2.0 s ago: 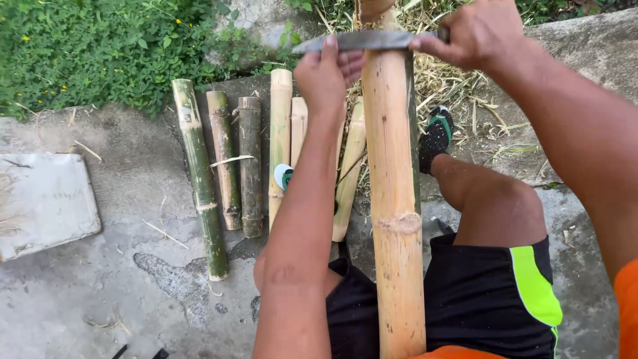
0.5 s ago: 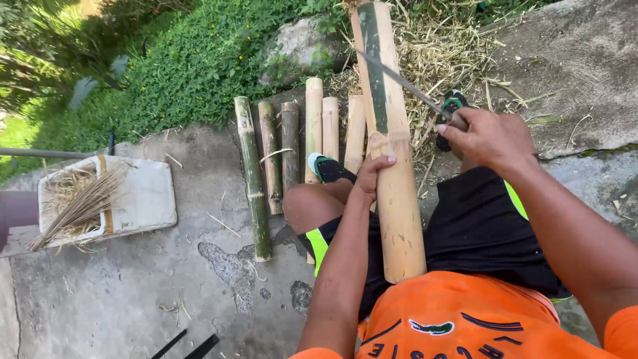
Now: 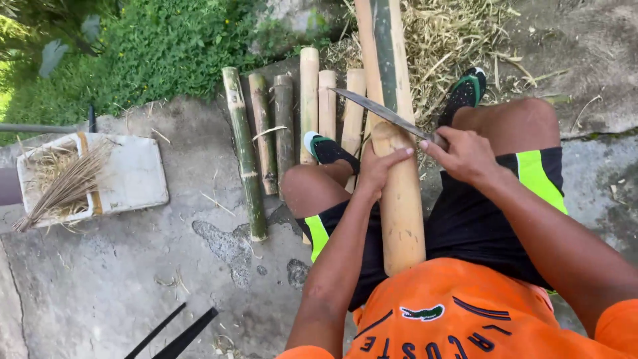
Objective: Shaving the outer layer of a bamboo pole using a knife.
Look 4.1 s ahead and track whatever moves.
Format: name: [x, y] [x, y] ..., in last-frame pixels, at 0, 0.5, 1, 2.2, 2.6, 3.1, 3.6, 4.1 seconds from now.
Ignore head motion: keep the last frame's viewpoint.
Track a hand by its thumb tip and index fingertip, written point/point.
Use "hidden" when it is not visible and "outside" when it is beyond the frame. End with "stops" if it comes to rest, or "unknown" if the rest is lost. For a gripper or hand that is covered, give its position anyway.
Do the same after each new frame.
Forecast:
steel knife with dark handle: [399, 121] [416, 132] [385, 131] [386, 129] [388, 132] [387, 127] [383, 93] [395, 95]
left hand: [410, 150]/[395, 136] [403, 150]/[400, 138] [338, 127]/[357, 135] [348, 103]/[350, 122] [351, 107]/[352, 125] [350, 101]/[352, 124] [342, 68]/[344, 95] [349, 65]/[351, 89]
right hand: [422, 147]/[438, 146] [444, 159]/[455, 162] [417, 134]/[434, 136] [415, 111]/[431, 123] [416, 105]/[437, 115] [419, 101]/[437, 112] [409, 96]/[426, 98] [424, 76]/[449, 87]

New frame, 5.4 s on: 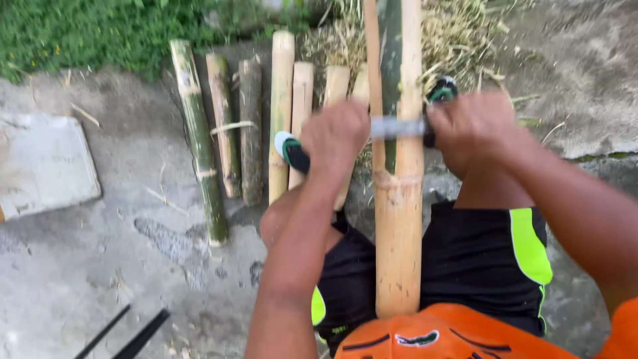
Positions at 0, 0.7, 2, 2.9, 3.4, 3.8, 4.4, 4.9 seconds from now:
steel knife with dark handle: [397, 128] [391, 93] [390, 2] [393, 78] [400, 79] [399, 99] [397, 49] [396, 54]
left hand: [353, 100]/[352, 128] [344, 59]/[342, 86] outside [350, 42]/[341, 62] [360, 39]/[348, 56] [359, 61]/[350, 77] [353, 6]/[344, 24] [355, 11]/[343, 29]
right hand: [431, 126]/[447, 126] [428, 75]/[453, 96] outside/[448, 21] [427, 72]/[449, 83] [437, 57]/[451, 80] [437, 92]/[444, 95] [428, 30]/[439, 56] [427, 42]/[445, 60]

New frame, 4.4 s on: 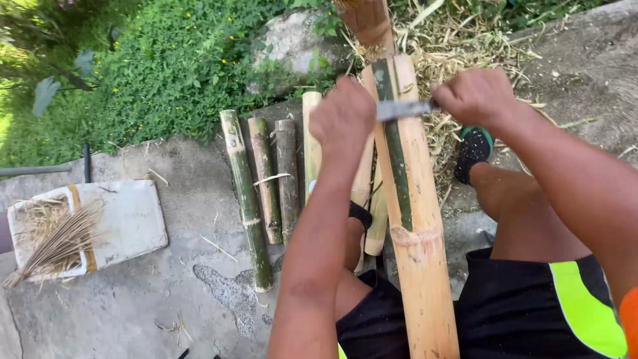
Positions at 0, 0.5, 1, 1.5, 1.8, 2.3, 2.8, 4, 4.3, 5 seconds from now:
steel knife with dark handle: [404, 109] [402, 114] [398, 73] [402, 72] [406, 110] [414, 201] [415, 185] [411, 162] [414, 198] [385, 68]
left hand: [353, 83]/[349, 96] [354, 88]/[348, 101] [346, 56]/[338, 68] [355, 47]/[346, 63] [363, 79]/[349, 89] [377, 180]/[365, 188] [378, 157]/[364, 165] [375, 136]/[361, 146] [376, 165]/[365, 175] [339, 48]/[333, 51]
right hand: [433, 86]/[451, 106] [434, 97]/[457, 110] [432, 47]/[449, 70] [437, 45]/[462, 71] [442, 90]/[466, 110] [439, 182]/[457, 196] [443, 162]/[458, 180] [440, 143]/[448, 162] [441, 170]/[453, 188] [418, 39]/[448, 61]

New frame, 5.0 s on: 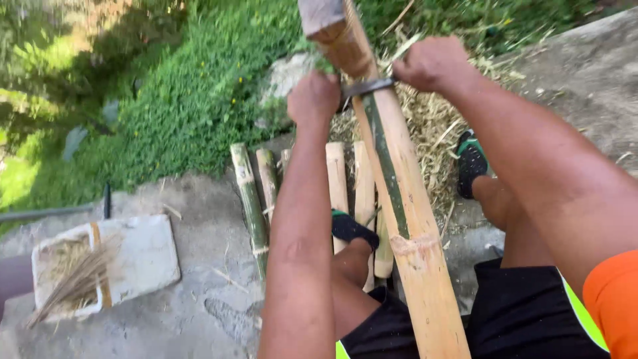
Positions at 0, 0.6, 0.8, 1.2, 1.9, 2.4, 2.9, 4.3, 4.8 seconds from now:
steel knife with dark handle: [369, 87] [417, 238] [393, 202] [386, 164] [388, 169] [382, 156] [391, 164] [391, 159] [374, 95]
left hand: [327, 72]/[323, 76] [371, 216]/[364, 218] [350, 185]/[341, 186] [344, 150]/[334, 152] [346, 152]/[333, 154] [331, 136]/[326, 141] [343, 149]/[336, 148] [348, 151]/[335, 147] [334, 87]/[319, 88]
right hand: [395, 60]/[424, 77] [445, 219]/[455, 214] [421, 181]/[447, 191] [415, 142]/[443, 154] [425, 149]/[446, 154] [405, 132]/[439, 148] [422, 139]/[459, 153] [416, 133]/[445, 143] [396, 71]/[425, 86]

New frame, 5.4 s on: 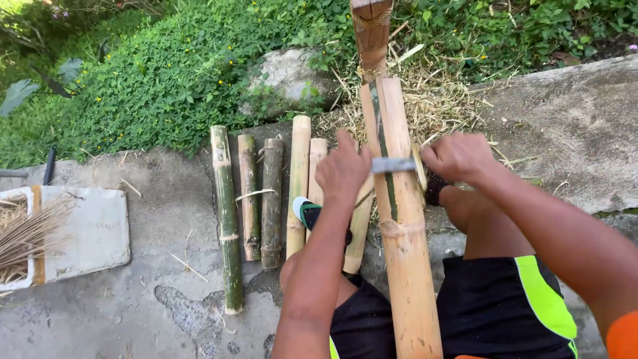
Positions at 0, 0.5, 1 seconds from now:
steel knife with dark handle: [394, 165] [385, 147] [370, 86]
left hand: [366, 146]/[347, 142] [352, 133]/[336, 127] [330, 72]/[320, 65]
right hand: [422, 147]/[442, 162] [413, 134]/[434, 147] [400, 68]/[426, 87]

